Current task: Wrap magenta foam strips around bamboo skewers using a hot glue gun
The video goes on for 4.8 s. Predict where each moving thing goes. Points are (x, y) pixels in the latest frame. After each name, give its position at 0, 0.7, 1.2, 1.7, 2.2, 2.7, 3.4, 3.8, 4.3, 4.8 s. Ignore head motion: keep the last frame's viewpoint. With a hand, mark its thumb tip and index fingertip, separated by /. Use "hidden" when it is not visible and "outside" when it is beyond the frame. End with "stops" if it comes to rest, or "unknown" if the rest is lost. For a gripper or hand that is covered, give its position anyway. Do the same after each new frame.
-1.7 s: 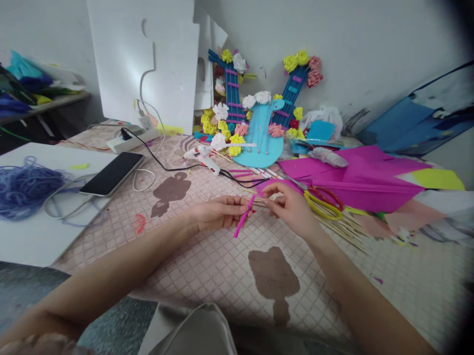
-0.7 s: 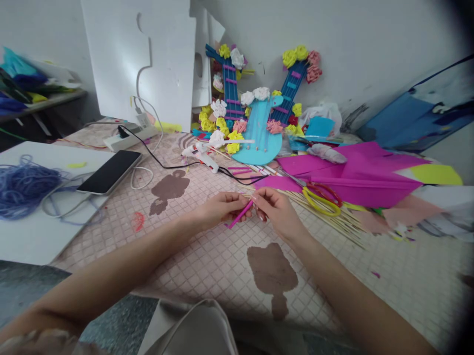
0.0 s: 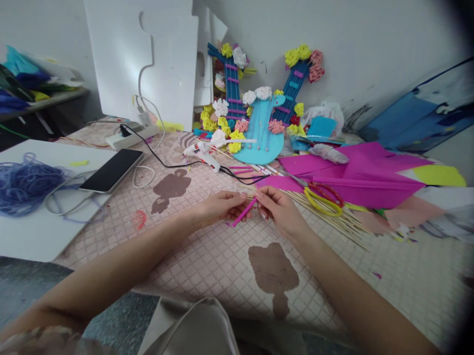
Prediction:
magenta foam-wrapped stick: (245, 211) (258, 201) (241, 214) (242, 211) (245, 215) (245, 210) (243, 198) (235, 188) (234, 186) (233, 183)
left hand: (252, 198)/(251, 211) (223, 162)/(215, 180) (256, 205)/(249, 212) (255, 201)/(247, 213) (256, 207)/(248, 212) (254, 205)/(247, 209) (245, 192)/(241, 193) (239, 182)/(235, 186) (235, 179)/(232, 182) (232, 176)/(229, 180)
right hand: (256, 193)/(258, 200) (270, 186)/(272, 192) (254, 194)/(256, 202) (261, 187)/(252, 198) (257, 192)/(253, 199) (266, 185)/(269, 201) (254, 194)/(244, 195) (242, 211)/(234, 192) (243, 211)/(235, 191) (254, 203)/(245, 199)

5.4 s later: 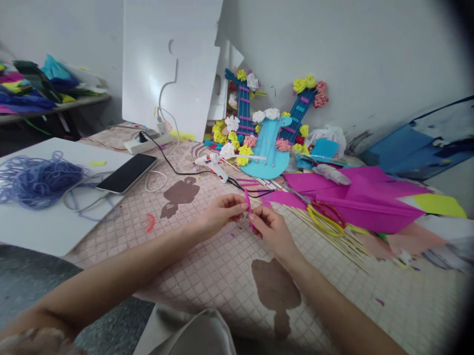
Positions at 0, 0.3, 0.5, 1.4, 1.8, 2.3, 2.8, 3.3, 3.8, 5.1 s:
magenta foam-wrapped stick: (250, 211) (216, 200) (200, 192) (185, 190) (184, 191) (184, 192) (184, 193) (185, 193) (185, 193) (192, 193)
white hot glue gun: (213, 164) (213, 164) (213, 164) (230, 174) (226, 186) (225, 187) (225, 189) (226, 190) (225, 192) (215, 173)
left hand: (250, 205)/(246, 208) (219, 197)/(214, 201) (201, 189)/(198, 192) (186, 184)/(185, 190) (187, 185)/(186, 189) (187, 186)/(187, 191) (187, 186)/(187, 191) (188, 187)/(187, 191) (188, 187)/(187, 191) (193, 188)/(193, 190)
right hand: (249, 214)/(252, 222) (241, 198)/(240, 204) (230, 179)/(231, 176) (222, 184)/(222, 182) (219, 196)/(223, 199) (218, 196)/(222, 200) (218, 199)/(223, 202) (219, 199)/(225, 203) (220, 200)/(224, 205) (205, 182)/(205, 180)

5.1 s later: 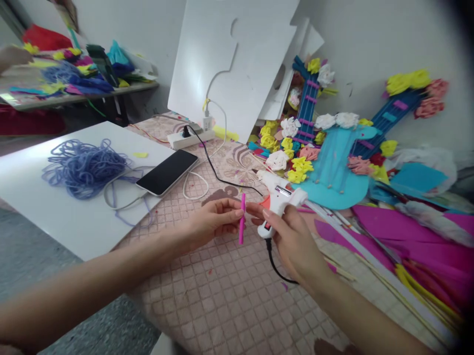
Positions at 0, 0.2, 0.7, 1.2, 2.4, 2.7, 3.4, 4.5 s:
magenta foam-wrapped stick: (242, 218) (246, 218) (253, 216) (256, 223) (250, 211) (249, 211) (249, 212) (246, 206)
white hot glue gun: (277, 197) (276, 199) (273, 207) (302, 197) (304, 241) (300, 245) (303, 245) (304, 256)
left hand: (246, 212)/(242, 213) (250, 212)/(244, 211) (260, 214)/(246, 212) (261, 218)/(253, 217) (252, 208)/(250, 207) (251, 208)/(249, 206) (251, 209)/(250, 208) (247, 203)/(245, 204)
right hand: (264, 208)/(260, 201) (262, 212)/(258, 203) (262, 222)/(260, 207) (282, 210)/(283, 203) (296, 267)/(302, 288) (293, 270)/(294, 285) (295, 270)/(293, 276) (298, 282)/(306, 301)

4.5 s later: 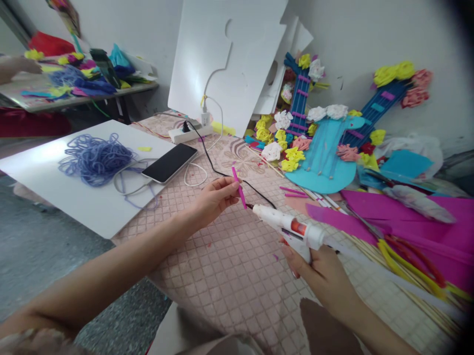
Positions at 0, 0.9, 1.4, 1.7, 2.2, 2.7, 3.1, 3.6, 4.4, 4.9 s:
magenta foam-wrapped stick: (239, 187) (239, 188) (238, 187) (233, 182) (237, 202) (244, 203) (249, 208) (254, 213) (268, 213) (316, 222)
white hot glue gun: (290, 228) (290, 229) (290, 229) (286, 189) (246, 152) (244, 157) (242, 159) (246, 158) stops
left hand: (241, 185)/(239, 186) (241, 184)/(239, 186) (239, 183)/(238, 185) (234, 178)/(232, 182) (241, 197)/(236, 199) (246, 198)/(243, 200) (252, 203)/(249, 204) (257, 208)/(252, 210) (272, 210)/(267, 207) (316, 214)/(310, 212)
right hand: (284, 248)/(293, 266) (285, 248)/(289, 261) (284, 248)/(288, 260) (280, 206)/(278, 205) (244, 164)/(245, 158) (246, 170)/(248, 160) (246, 171)/(244, 163) (252, 175)/(249, 165) (285, 207)/(271, 192) (340, 251)/(321, 214)

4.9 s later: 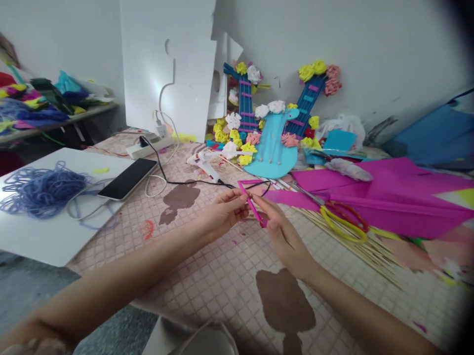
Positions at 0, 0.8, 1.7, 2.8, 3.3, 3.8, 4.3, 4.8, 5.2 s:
magenta foam-wrapped stick: (250, 203) (248, 200) (252, 207) (249, 207) (251, 211) stops
left hand: (250, 197)/(249, 196) (249, 197)/(247, 197) (254, 203)/(253, 202) (251, 203)/(249, 202) (253, 207)/(251, 207) (255, 210)/(253, 211) (255, 209)/(254, 210) (251, 205)/(250, 205) (253, 206)/(252, 204)
right hand: (266, 222)/(252, 196) (270, 230)/(257, 207) (265, 222)/(256, 231) (273, 217)/(276, 227) (272, 217)/(273, 223) (278, 215)/(278, 225) (287, 211)/(286, 230) (260, 240)/(251, 211) (262, 239)/(255, 208)

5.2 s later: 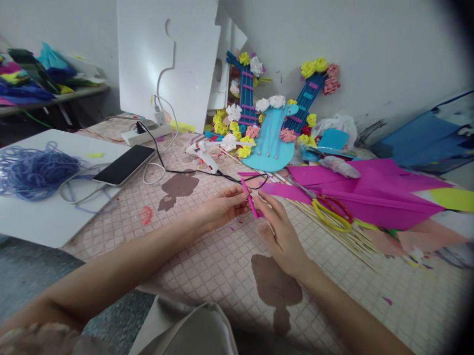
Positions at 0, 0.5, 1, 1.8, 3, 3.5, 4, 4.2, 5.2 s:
magenta foam-wrapped stick: (250, 199) (249, 198) (251, 199) (252, 202) (261, 225) stops
left hand: (252, 194)/(251, 193) (251, 193)/(249, 193) (253, 194)/(251, 195) (253, 197)/(253, 197) (268, 225)/(265, 224) (269, 231)/(264, 228) (268, 232)/(263, 228) (268, 233)/(263, 228) (267, 225)/(264, 226)
right hand: (260, 224)/(254, 196) (279, 204)/(275, 220) (259, 215)/(254, 219) (272, 208)/(265, 212) (272, 209)/(265, 207) (280, 206)/(268, 211) (286, 204)/(268, 211) (281, 209)/(266, 212) (296, 197)/(293, 213)

